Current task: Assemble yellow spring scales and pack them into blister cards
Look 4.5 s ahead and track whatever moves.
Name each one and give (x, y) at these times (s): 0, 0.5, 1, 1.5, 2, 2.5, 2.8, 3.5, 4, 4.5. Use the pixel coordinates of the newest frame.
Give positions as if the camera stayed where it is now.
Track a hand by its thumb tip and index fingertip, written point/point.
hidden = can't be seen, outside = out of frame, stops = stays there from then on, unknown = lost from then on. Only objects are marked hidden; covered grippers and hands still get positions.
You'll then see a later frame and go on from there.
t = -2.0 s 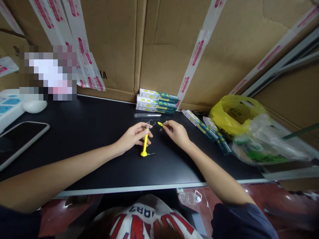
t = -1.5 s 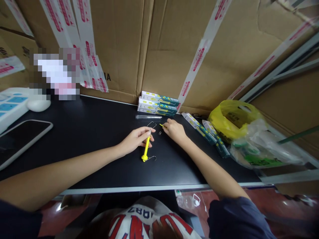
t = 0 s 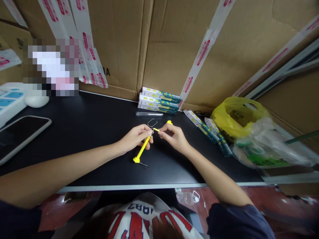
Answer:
yellow plunger rod with spring and hook: (143, 148) (138, 145) (137, 146) (137, 147) (137, 146) (136, 146) (136, 147) (138, 149) stops

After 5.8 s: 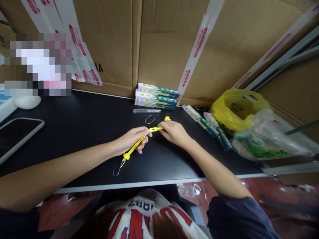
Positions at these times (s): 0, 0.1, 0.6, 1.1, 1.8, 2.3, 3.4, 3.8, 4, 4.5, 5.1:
yellow plunger rod with spring and hook: (136, 145) (137, 144) (135, 140) (135, 141) (134, 142) (132, 147) (140, 143) (142, 145) (142, 144) (149, 136) (160, 127)
small yellow adjusting stem: (156, 129) (155, 126) (145, 118) (146, 118) (146, 120) (153, 128) (164, 122) (165, 121) (165, 120) (171, 115) (181, 108)
clear plastic scale tube: (147, 111) (147, 111) (147, 111) (147, 111) (148, 105) (169, 108) (167, 117) (167, 116) (168, 116) (173, 111) (182, 106)
left hand: (150, 129)/(151, 136) (149, 127)/(150, 133) (147, 125)/(147, 128) (147, 125)/(147, 129) (149, 127)/(147, 132) (154, 134)/(148, 140) (149, 137)/(150, 128) (154, 136)/(154, 120) (153, 134)/(152, 117) (154, 131)/(153, 125) (155, 138)/(151, 137)
right hand: (160, 129)/(159, 130) (161, 128)/(160, 126) (171, 119)/(170, 119) (165, 118)/(162, 115) (157, 110)/(156, 108) (164, 116)/(163, 115) (156, 123)/(161, 123) (157, 122)/(157, 123) (155, 124)/(156, 125) (162, 119)/(161, 119) (172, 110)/(171, 111)

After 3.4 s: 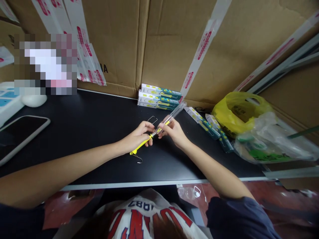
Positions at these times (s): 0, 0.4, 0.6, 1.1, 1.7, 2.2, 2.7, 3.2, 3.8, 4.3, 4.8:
yellow plunger rod with spring and hook: (143, 143) (145, 145) (145, 144) (152, 137) (162, 128) stops
small yellow adjusting stem: (166, 123) (167, 122) (168, 121) (174, 116) (183, 109) (184, 109) (184, 107) (182, 105) (186, 101) (189, 102) (189, 106)
clear plastic scale tube: (170, 118) (171, 118) (171, 117) (176, 112) (186, 108) (186, 107) (186, 106) (176, 112) (175, 114) (175, 116) (172, 119)
left hand: (151, 137)/(152, 129) (156, 136)/(156, 121) (156, 135)/(155, 118) (157, 132)/(155, 126) (157, 139)/(153, 138) (157, 137)/(156, 142) (157, 137)/(156, 142) (157, 136)/(156, 142) (157, 135)/(155, 141) (156, 135)/(155, 140) (156, 137)/(154, 141)
right hand: (158, 124)/(163, 124) (160, 123)/(160, 124) (158, 125)/(158, 126) (165, 120)/(164, 120) (175, 112)/(174, 112) (175, 111)/(174, 112) (175, 112)/(173, 115) (164, 121)/(164, 121) (161, 127)/(160, 126) (159, 129)/(160, 127) (156, 133)/(158, 129)

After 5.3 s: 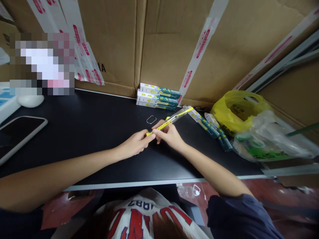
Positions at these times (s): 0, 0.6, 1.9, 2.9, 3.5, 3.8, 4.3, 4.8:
yellow plunger rod with spring and hook: (159, 128) (153, 123) (139, 111) (139, 114) stops
small yellow adjusting stem: (185, 112) (182, 120) (163, 110) (163, 115) (164, 113) (163, 114) (162, 116) (164, 113)
clear plastic scale tube: (168, 121) (164, 121) (148, 110) (148, 114) stops
small metal spring: hidden hidden (165, 121) (168, 115) (171, 114) (169, 114) hidden hidden
left hand: (155, 133)/(149, 141) (147, 121)/(144, 130) (131, 106)/(129, 115) stops
right hand: (152, 130)/(154, 129) (154, 134)/(152, 127) (163, 121)/(166, 120) (168, 116)/(169, 114) (170, 114)/(173, 113) (169, 114)/(172, 114) (168, 115)/(169, 115) (173, 110)/(173, 110)

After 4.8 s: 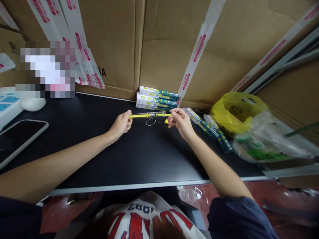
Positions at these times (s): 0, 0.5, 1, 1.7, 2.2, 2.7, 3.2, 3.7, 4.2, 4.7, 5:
yellow end cap: (167, 121) (168, 121) (171, 121) (172, 113) (170, 114) (168, 117) (169, 118) (170, 121) (171, 121) (167, 117) (168, 118)
right hand: (172, 112)/(171, 112) (167, 123)/(165, 118) (168, 122)/(168, 123) (176, 111)/(180, 114) (173, 112)/(178, 114) (171, 114)/(175, 115) (170, 113)/(175, 115) (170, 112)/(174, 116) (172, 110)/(172, 118) (171, 113)/(172, 116) (170, 113)/(173, 117)

